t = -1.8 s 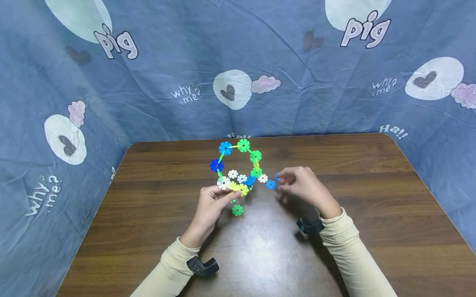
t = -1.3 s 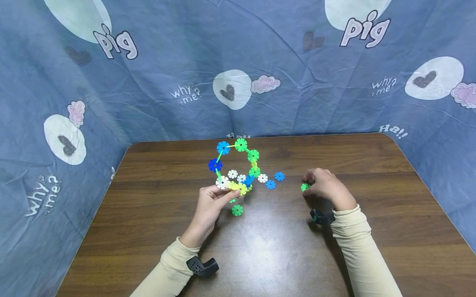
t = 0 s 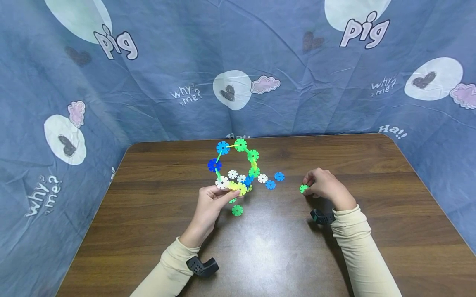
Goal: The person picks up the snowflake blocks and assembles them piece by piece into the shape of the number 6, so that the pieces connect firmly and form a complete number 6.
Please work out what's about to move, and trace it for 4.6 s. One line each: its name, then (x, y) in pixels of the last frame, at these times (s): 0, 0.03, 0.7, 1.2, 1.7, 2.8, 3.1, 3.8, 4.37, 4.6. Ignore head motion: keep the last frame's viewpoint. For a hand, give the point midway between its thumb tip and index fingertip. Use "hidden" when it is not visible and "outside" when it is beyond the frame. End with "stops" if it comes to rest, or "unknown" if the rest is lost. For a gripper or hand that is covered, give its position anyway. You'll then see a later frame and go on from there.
right hand: (296, 189) (296, 190) (295, 189) (248, 190) (244, 191) (249, 185) (252, 181) (255, 177) stops

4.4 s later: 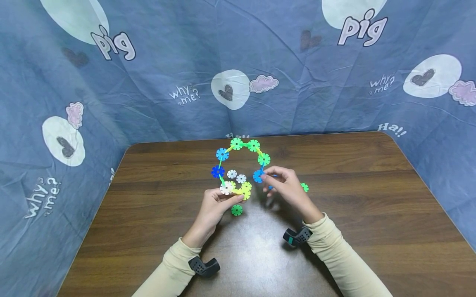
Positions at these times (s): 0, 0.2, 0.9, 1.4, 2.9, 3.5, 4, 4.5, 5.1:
right hand: (254, 177) (254, 177) (254, 177) (254, 177) (254, 177) (254, 178) (254, 175) (240, 190) (239, 193)

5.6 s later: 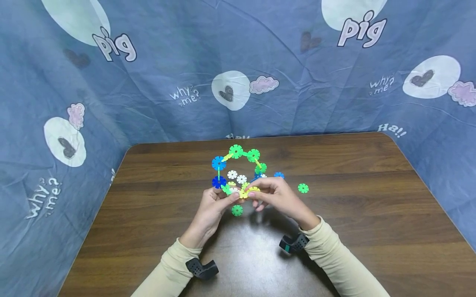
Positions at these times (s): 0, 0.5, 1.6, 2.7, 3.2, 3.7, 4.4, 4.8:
curved chain of multicolored snowflake blocks: (239, 171) (237, 170) (211, 161) (233, 167) (232, 168) (236, 171) (242, 176) (241, 176)
joined pair of yellow snowflake blocks: (248, 193) (245, 190) hidden (269, 195) stops
green snowflake block: (303, 188) (303, 188) hidden (301, 189) (300, 189) (261, 185) (251, 195) (250, 195)
left hand: (232, 191) (229, 189) (216, 184) (225, 183) (225, 184) (228, 188) (234, 193) (233, 193)

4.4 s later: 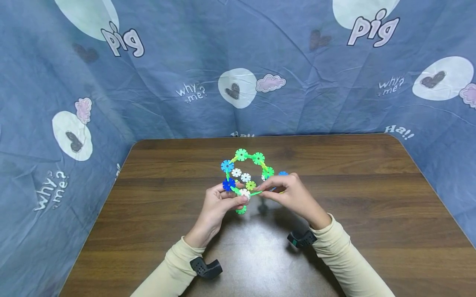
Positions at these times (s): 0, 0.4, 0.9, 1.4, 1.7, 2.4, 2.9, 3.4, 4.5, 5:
curved chain of multicolored snowflake blocks: (247, 174) (246, 174) (246, 173) (246, 174) (247, 174) (245, 175) (242, 172) (242, 172) (248, 167) (250, 165)
green snowflake block: (256, 194) (255, 193) (255, 192) (255, 194) (255, 192) (253, 195) (253, 193) (251, 192) (248, 189) (247, 185)
left hand: (239, 192) (238, 191) (238, 191) (237, 190) (237, 191) (240, 195) (238, 193) (237, 192) (231, 184) (228, 183)

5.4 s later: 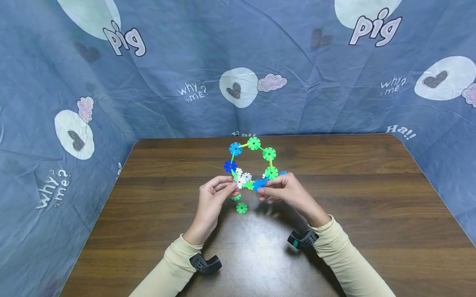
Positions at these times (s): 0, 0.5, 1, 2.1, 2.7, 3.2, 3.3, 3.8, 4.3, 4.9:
curved chain of multicolored snowflake blocks: (251, 164) (251, 165) (251, 164) (237, 165) (242, 164) (240, 163) (240, 163) (242, 164) stops
green snowflake block: (242, 208) (242, 208) (242, 208) (242, 208) (242, 208) (255, 190) (260, 183) stops
right hand: (251, 191) (251, 191) (251, 191) (255, 188) (234, 207) (248, 190) (252, 183) stops

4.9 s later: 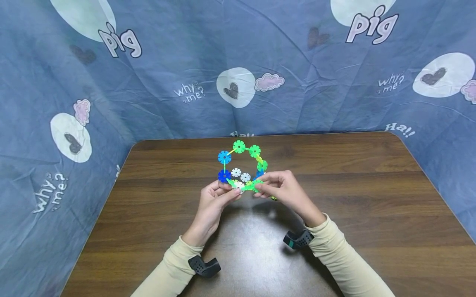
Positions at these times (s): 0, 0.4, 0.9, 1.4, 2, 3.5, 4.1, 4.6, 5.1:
curved chain of multicolored snowflake blocks: (242, 167) (242, 167) (243, 168) (243, 169) (241, 165) (238, 163) (231, 165) (225, 164) (226, 165)
green snowflake block: (248, 187) (249, 188) (249, 189) (249, 190) (243, 186) (238, 183) (227, 184) stops
green snowflake block: (256, 186) (256, 187) (256, 188) (255, 189) (251, 187) (246, 185) (235, 186) stops
left hand: (228, 190) (228, 191) (229, 192) (229, 192) (223, 184) (218, 181) (218, 183) (214, 179) (214, 180)
right hand: (248, 185) (247, 186) (248, 187) (247, 187) (258, 181) (245, 177) (240, 181) (240, 187) (240, 187)

